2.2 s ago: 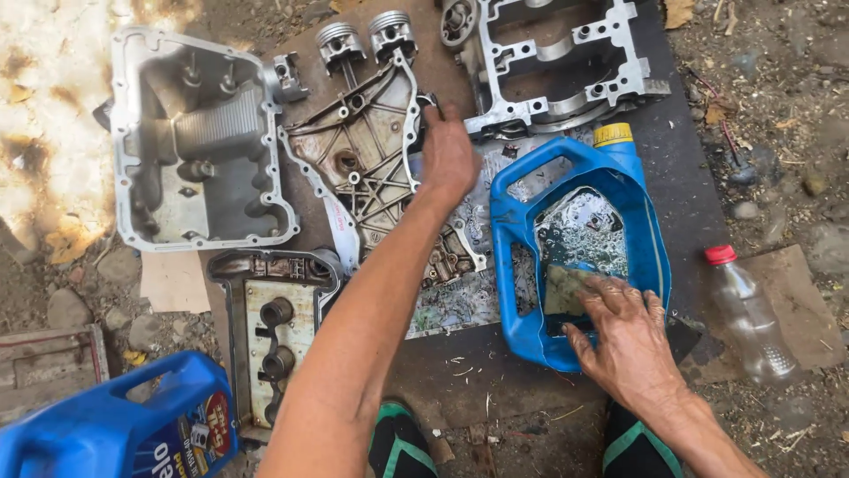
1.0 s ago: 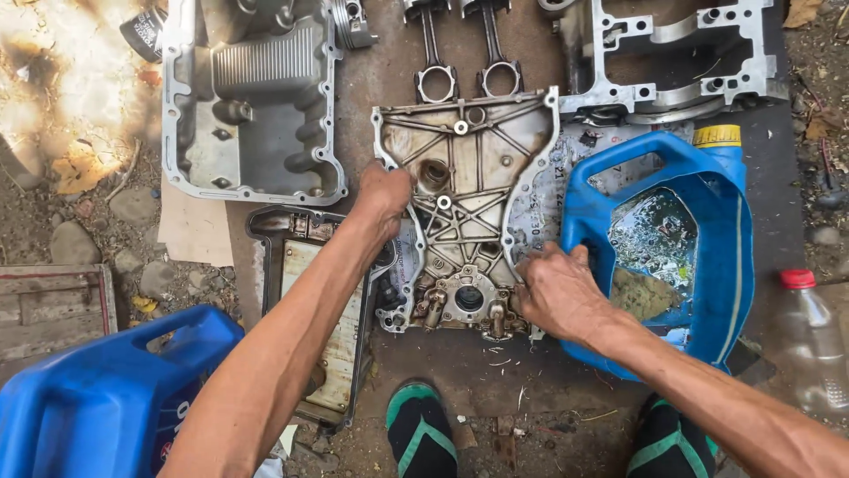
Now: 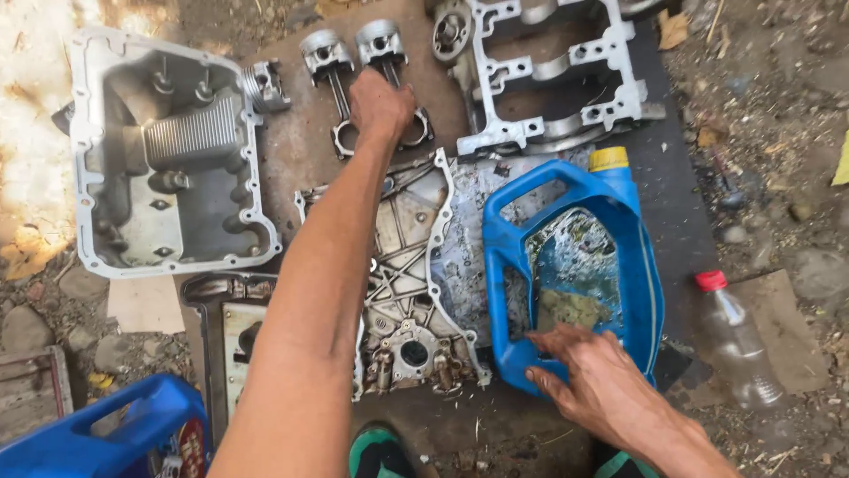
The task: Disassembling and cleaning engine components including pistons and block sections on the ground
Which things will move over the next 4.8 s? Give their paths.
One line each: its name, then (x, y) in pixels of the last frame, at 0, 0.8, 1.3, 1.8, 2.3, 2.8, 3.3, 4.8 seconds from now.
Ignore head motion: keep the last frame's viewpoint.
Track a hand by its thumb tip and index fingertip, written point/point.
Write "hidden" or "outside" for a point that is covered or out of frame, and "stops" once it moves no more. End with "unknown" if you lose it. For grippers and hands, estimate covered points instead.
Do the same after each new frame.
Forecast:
piston with connecting rod: (385, 64) (175, 258) hidden hidden hidden hidden hidden outside
left hand: (404, 89)/(384, 91) (310, 276)/(311, 241) unknown
right hand: (538, 375)/(534, 344) (601, 428)/(591, 433) unknown

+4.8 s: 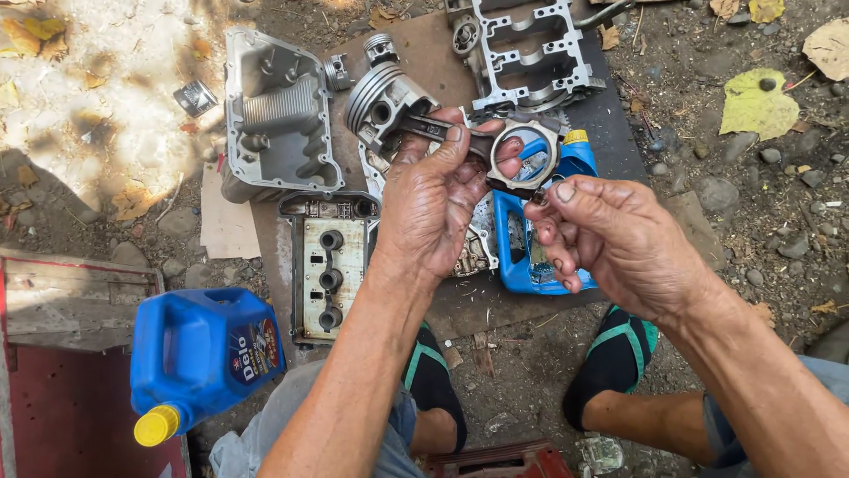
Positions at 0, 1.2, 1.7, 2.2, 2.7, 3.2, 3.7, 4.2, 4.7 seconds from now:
left hand: (454, 137)/(454, 115) (468, 137)/(459, 111) (465, 137)/(460, 113) (466, 142)/(457, 116) stops
right hand: (561, 193)/(540, 210) (554, 192)/(539, 215) (551, 197)/(536, 214) (545, 212)/(544, 206) (564, 188)/(531, 211) (559, 196)/(546, 209) (559, 199)/(541, 214) (561, 196)/(534, 215) (551, 210)/(551, 201)

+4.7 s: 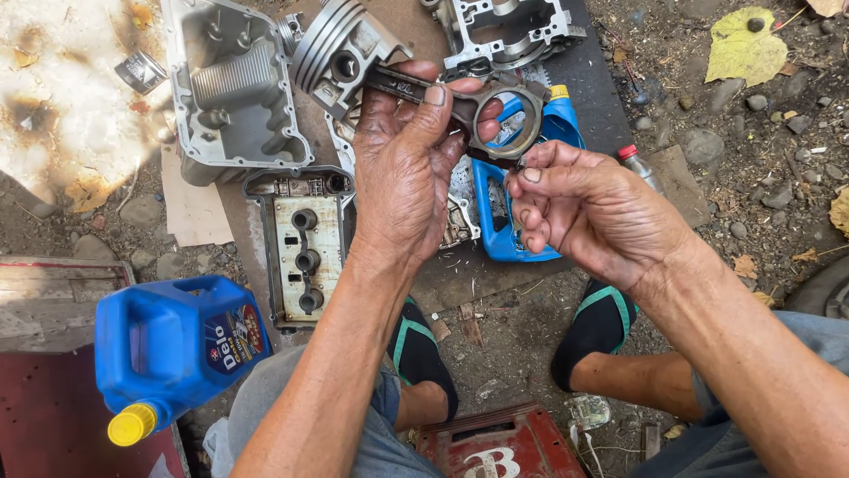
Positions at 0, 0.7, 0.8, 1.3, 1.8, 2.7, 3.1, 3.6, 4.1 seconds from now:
connecting rod cap: (528, 133) (526, 134) (526, 134) (527, 134) (527, 135) (529, 156) stops
left hand: (437, 99)/(427, 70) (433, 101)/(426, 72) (436, 100)/(427, 75) (437, 99)/(427, 71) (439, 100)/(429, 72) (441, 108)/(435, 86) stops
right hand: (532, 174)/(531, 164) (539, 163)/(526, 170) (544, 160)/(523, 168) (545, 168)/(538, 157) (533, 178)/(548, 151) (559, 130)/(560, 130) (569, 112)/(559, 137) (575, 118)/(562, 110) (550, 141)/(553, 133)

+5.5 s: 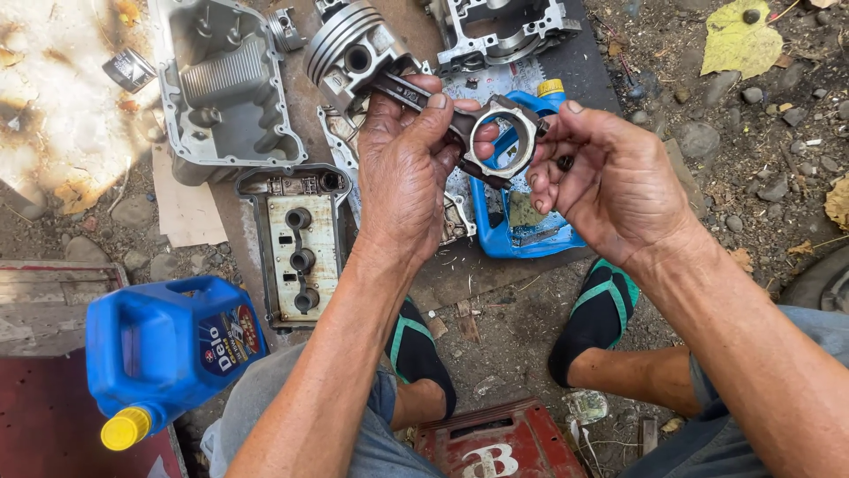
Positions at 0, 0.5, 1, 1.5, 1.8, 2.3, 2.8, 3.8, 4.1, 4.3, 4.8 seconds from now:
piston with connecting rod: (387, 82) (389, 83) (395, 86) (395, 84) (402, 86) (398, 86) (386, 93) (353, 136) (468, 280) (465, 299) (472, 278)
connecting rod cap: (523, 155) (522, 156) (523, 159) (524, 157) (525, 157) (523, 155) (497, 179) (583, 209) (590, 181) (577, 184) (584, 177)
small steel nut: (565, 162) (566, 160) (569, 155) (570, 159) (570, 159) (548, 174) hidden hidden hidden hidden hidden
left hand: (439, 105)/(434, 83) (439, 106)/(434, 85) (442, 110)/(439, 88) (444, 107)/(438, 85) (450, 106)/(445, 88) (442, 104)/(439, 85) (395, 87)/(422, 104) (334, 118)/(366, 132) (478, 289)/(485, 293) (467, 318)/(471, 323) (469, 273)/(463, 261)
right hand: (573, 106)/(555, 131) (558, 125)/(547, 123) (563, 115)/(543, 117) (556, 121)/(543, 128) (559, 122)/(545, 133) (552, 131)/(537, 138) (456, 161)/(468, 168) (572, 194)/(574, 216) (596, 142)/(564, 147) (556, 203)/(542, 181) (581, 169)/(559, 161)

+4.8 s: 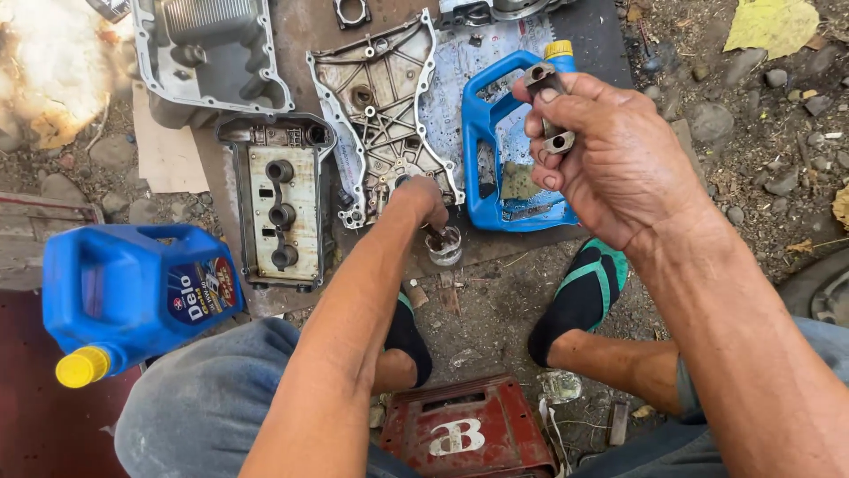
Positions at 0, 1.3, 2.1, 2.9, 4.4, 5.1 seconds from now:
connecting rod cap: (548, 106) (448, 122) (469, 109) (451, 114) (485, 138) (489, 145)
dark gray sandpaper piece: hidden hidden hidden (553, 127) (538, 145) (511, 159)
left hand: (436, 231)/(432, 219) (445, 125)/(439, 102) (458, 116)/(467, 94) (433, 99)/(449, 100) (484, 108)/(501, 108) (511, 146)/(504, 131)
right hand: (545, 95)/(522, 86) outside (546, 110)/(546, 111) (543, 137)/(564, 107) (540, 134)/(540, 131) (513, 152)/(516, 161)

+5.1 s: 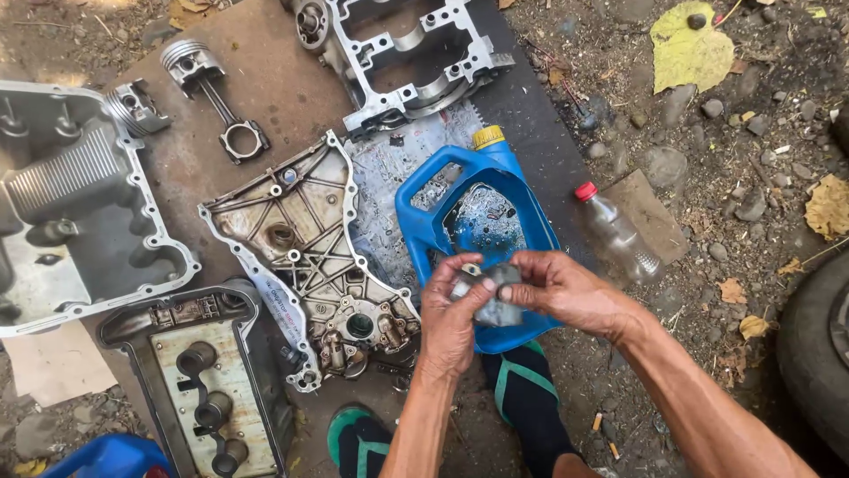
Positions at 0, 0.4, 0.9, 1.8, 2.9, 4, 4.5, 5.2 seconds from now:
connecting rod cap: (466, 283) (418, 274) (418, 279) (474, 293) (472, 298) (428, 295) (419, 319) (421, 323)
dark gray sandpaper piece: (499, 296) (452, 282) (453, 283) (485, 294) (486, 294) (481, 277) hidden hidden
left hand: (494, 283)/(478, 257) (445, 273)/(422, 249) (443, 275)/(423, 255) (438, 272)/(487, 259) (416, 282)/(492, 274) (371, 286)/(444, 268) (407, 302)/(433, 290) (390, 299)/(436, 297)
right hand: (500, 289)/(504, 294) (499, 307)/(490, 300) (511, 278)/(514, 273) (460, 285)/(483, 280) (454, 279)/(482, 302) (473, 278)/(500, 298) (474, 233)/(475, 217) (454, 249)/(455, 231)

